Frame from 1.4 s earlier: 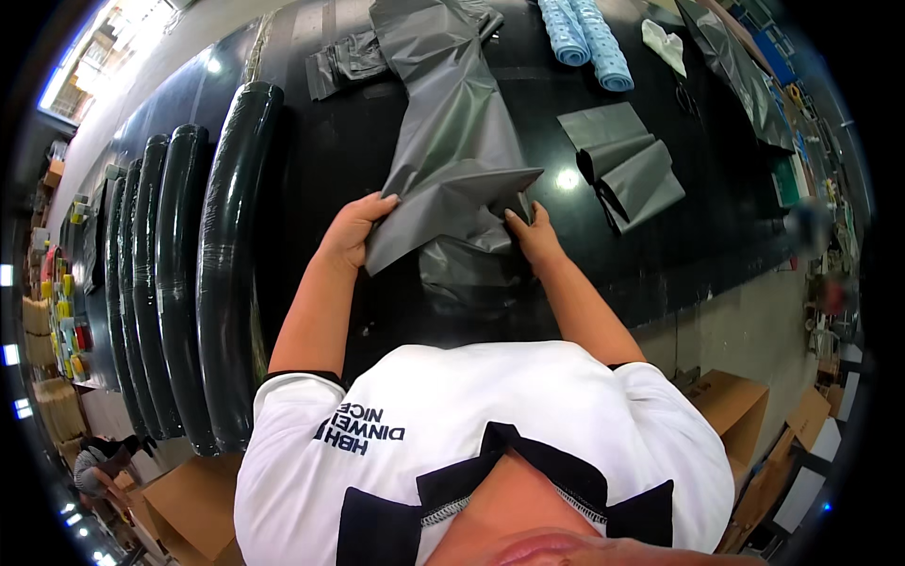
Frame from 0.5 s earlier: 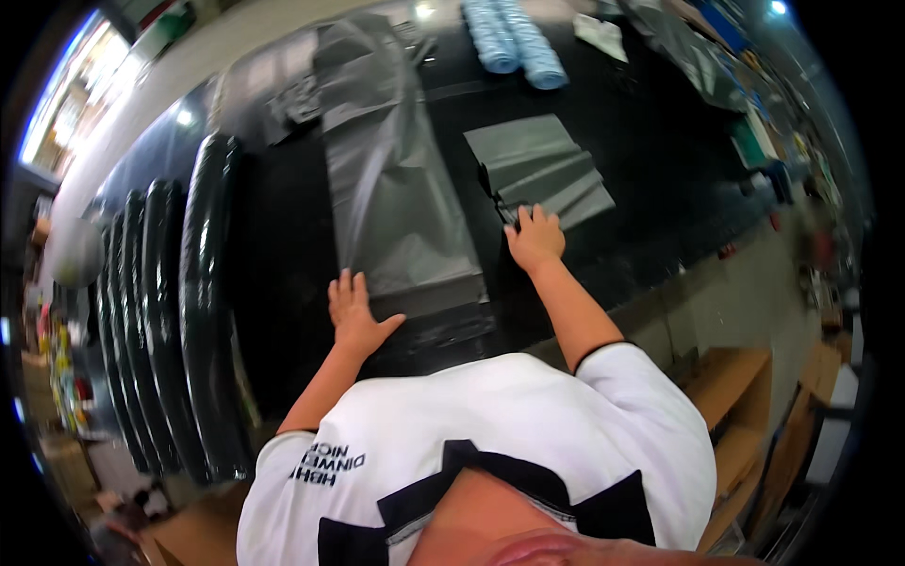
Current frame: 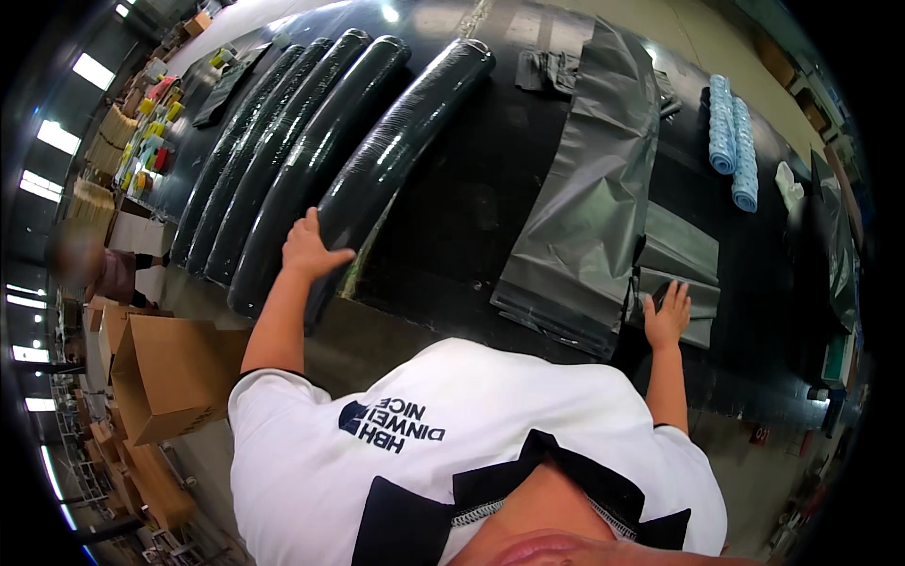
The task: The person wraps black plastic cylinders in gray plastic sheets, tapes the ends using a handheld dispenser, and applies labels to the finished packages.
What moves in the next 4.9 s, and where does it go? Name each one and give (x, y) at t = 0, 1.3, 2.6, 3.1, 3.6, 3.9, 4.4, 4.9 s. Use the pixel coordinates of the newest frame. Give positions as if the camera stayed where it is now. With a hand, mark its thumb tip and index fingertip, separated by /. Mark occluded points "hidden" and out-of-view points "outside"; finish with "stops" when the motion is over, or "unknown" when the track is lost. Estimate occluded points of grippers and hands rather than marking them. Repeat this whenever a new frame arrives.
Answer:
long gray plastic bag: (594, 184) (594, 184) (592, 186) (602, 167) (613, 187) (618, 239) (621, 100) (595, 86)
folded gray plastic bags: (679, 272) (684, 302) stops
black film-wrapped roll: (385, 158) (552, 317) (636, 372) (578, 408) (582, 420) (595, 425) (600, 307) (535, 240)
left hand: (348, 254)/(308, 209) (546, 426)/(527, 333) (538, 286)/(548, 278) (559, 255)/(556, 253) (531, 269)/(537, 249) (560, 377)/(568, 367) (552, 207)/(555, 192) (513, 186)/(507, 175)
right hand: (650, 301)/(676, 282) (601, 293)/(562, 291) (631, 484)/(604, 474) (602, 503)/(574, 497) (607, 498)/(578, 493) (616, 486)/(587, 477) (629, 325)/(602, 320) (571, 167)/(602, 171)

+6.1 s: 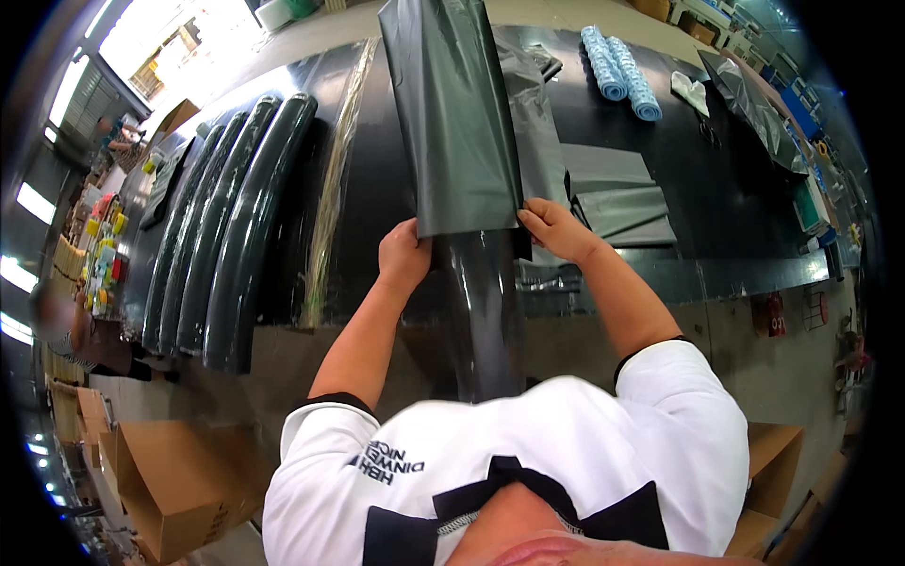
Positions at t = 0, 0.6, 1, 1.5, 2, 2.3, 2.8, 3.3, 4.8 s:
long gray plastic bag: (455, 113) (456, 243) (449, 230) (437, 220) (433, 224) (436, 226) (430, 204) (424, 230) (434, 254)
left hand: (428, 230)/(426, 225) (432, 404)/(427, 395) (440, 405)/(431, 398) (456, 417)/(454, 416) (433, 392)/(426, 391) (419, 336)/(437, 343) (425, 324)/(433, 333) (389, 342)/(396, 351) (401, 384)/(403, 382)
right hand: (520, 213)/(531, 229) (522, 376)/(533, 383) (504, 396)/(511, 335) (497, 358)/(519, 296) (506, 313)/(489, 265) (528, 345)/(507, 317) (480, 327)/(483, 329) (500, 340)/(501, 330) (516, 460)/(520, 456)

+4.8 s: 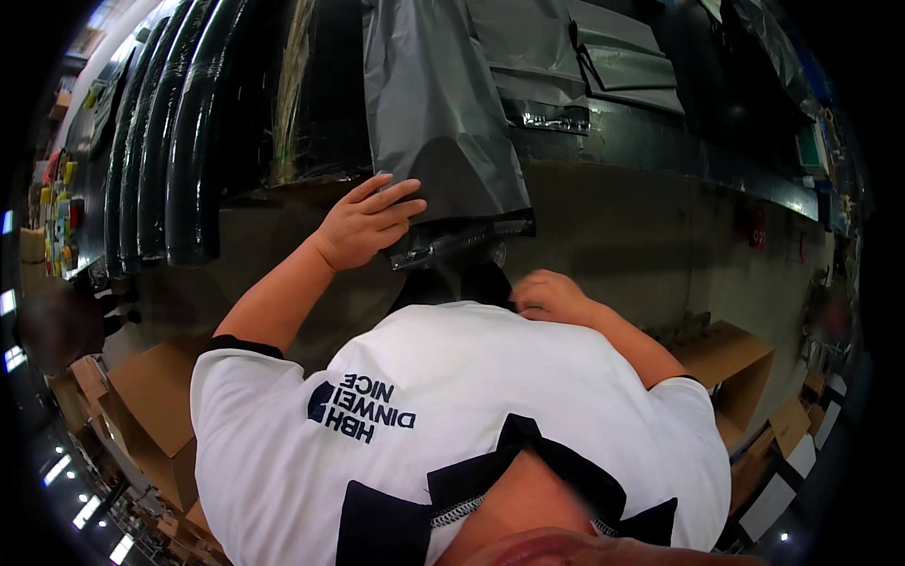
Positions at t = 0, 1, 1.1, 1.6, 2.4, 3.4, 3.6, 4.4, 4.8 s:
long gray plastic bag: (431, 78) (433, 85) (437, 88) (448, 71) (409, 28) (288, 36) (295, 37) (313, 24) (313, 24)
black film-wrapped roll: (198, 113) (198, 113) (198, 113) (198, 113) (198, 113) (198, 113) (215, 87) (218, 180) (215, 56)
left hand: (396, 228)/(398, 227) (393, 237)/(396, 239) (389, 239)/(389, 245) (395, 215)/(430, 204) (383, 134)/(386, 144) (245, 182)/(210, 171) (226, 236)/(177, 201) (277, 345)/(213, 313) (311, 289)/(251, 237)
right hand: (523, 315)/(528, 310) (485, 304)/(488, 298) (562, 323)/(563, 320) (544, 209)/(534, 182) (484, 109)/(487, 125) (289, 132)/(341, 88) (292, 122)/(353, 80) (243, 142)/(215, 177) (268, 66)/(230, 62)

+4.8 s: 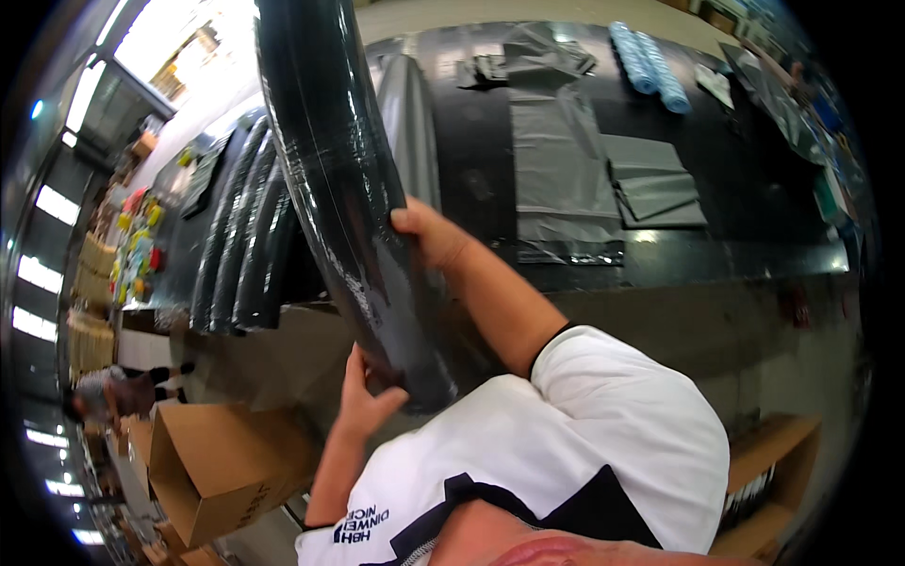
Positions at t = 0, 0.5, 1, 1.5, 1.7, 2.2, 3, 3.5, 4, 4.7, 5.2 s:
long gray plastic bag: (559, 149) (559, 149) (567, 151) (559, 142) (559, 142) (558, 135) (568, 141) (559, 130) (557, 128) (568, 158) (576, 150)
black film-wrapped roll: (339, 184) (663, 207) (690, 263) (646, 301) (656, 314) (637, 340) (652, 326) (635, 344) (633, 343) (632, 340) (624, 292)
left hand: (400, 384)/(354, 336) (625, 159)/(641, 150) (543, 241)/(556, 223) (556, 238)/(555, 232) (556, 230)/(553, 225) (566, 218)/(561, 222) (579, 271)/(573, 245) (600, 222)/(598, 220) (607, 227)/(599, 205) (554, 194)/(529, 196) (599, 215)/(590, 222)
right hand: (398, 214)/(360, 198) (714, 232)/(660, 233) (739, 327)/(700, 330) (711, 388)/(672, 391) (704, 411)/(667, 410) (685, 422)/(652, 423) (691, 392)/(660, 391) (677, 390)/(648, 396) (673, 390)/(646, 397) (673, 387)/(647, 394) (644, 248)/(620, 262)

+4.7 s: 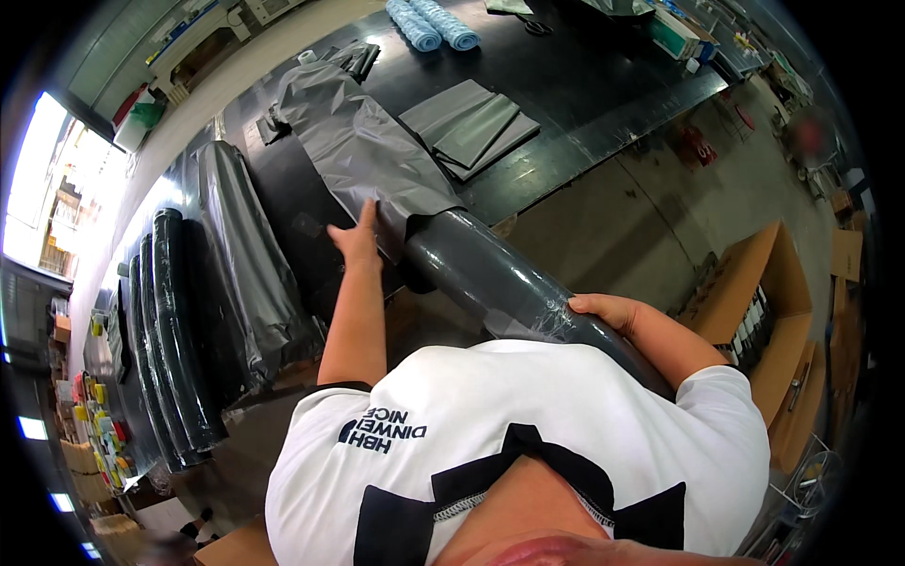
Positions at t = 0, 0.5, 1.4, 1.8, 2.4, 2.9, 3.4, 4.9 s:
long gray plastic bag: (368, 156) (369, 145) (354, 186) (387, 211) (369, 210) (382, 228) (394, 247) (400, 255)
black film-wrapped roll: (495, 283) (481, 239) hidden hidden hidden hidden hidden hidden
left hand: (361, 198)/(348, 210) (413, 190)/(418, 198) (420, 309)/(397, 288) (460, 358)/(442, 342) (433, 369)/(428, 366) (430, 366)/(420, 368) (413, 348)/(410, 367) (441, 397)/(442, 390)
right hand: (568, 300)/(549, 320) (474, 191)/(461, 217) (475, 290)/(461, 283) (504, 328)/(491, 307) (464, 276)/(446, 239) (496, 300)/(474, 259) (500, 297)/(498, 292) (436, 386)/(426, 380)

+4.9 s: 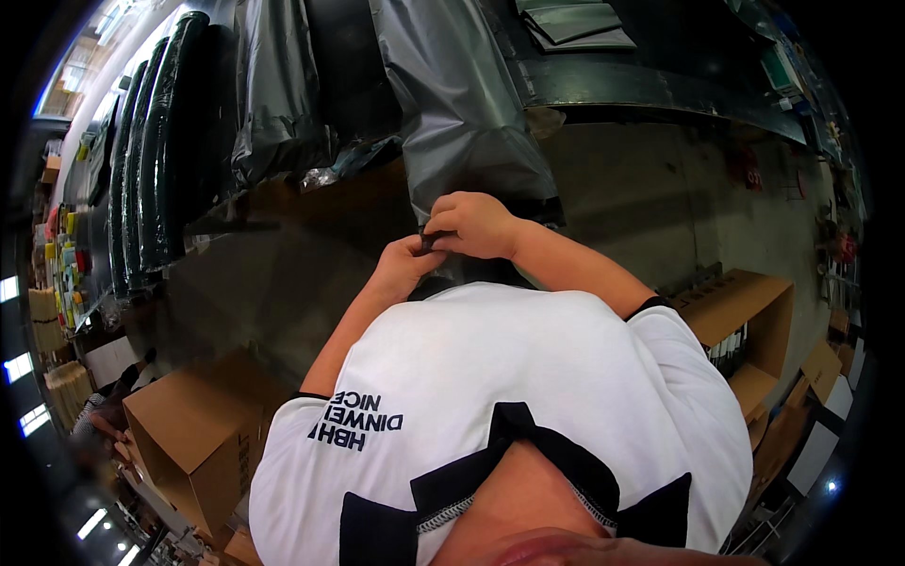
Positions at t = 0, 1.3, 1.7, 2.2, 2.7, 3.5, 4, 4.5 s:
long gray plastic bag: (455, 85) (448, 59) (436, 38) (430, 30) (417, 15) (330, 17) (327, 7) (327, 7)
black film-wrapped roll: (165, 139) (165, 139) (165, 139) (165, 139) (165, 139) (168, 127) (209, 109) (170, 53)
left hand: (442, 257)/(445, 251) (422, 210)/(459, 196) (418, 187)/(422, 181) (430, 151)/(418, 151) (468, 110)/(437, 109) (193, 182)/(154, 170) (205, 175)/(187, 164) (192, 139)/(129, 129)
right hand: (442, 242)/(434, 231) (561, 180)/(544, 158) (536, 158)/(530, 151) (514, 120)/(515, 122) (464, 56)/(459, 62) (319, 67)/(349, 21) (208, 99)/(213, 114) (163, 23)/(155, 43)

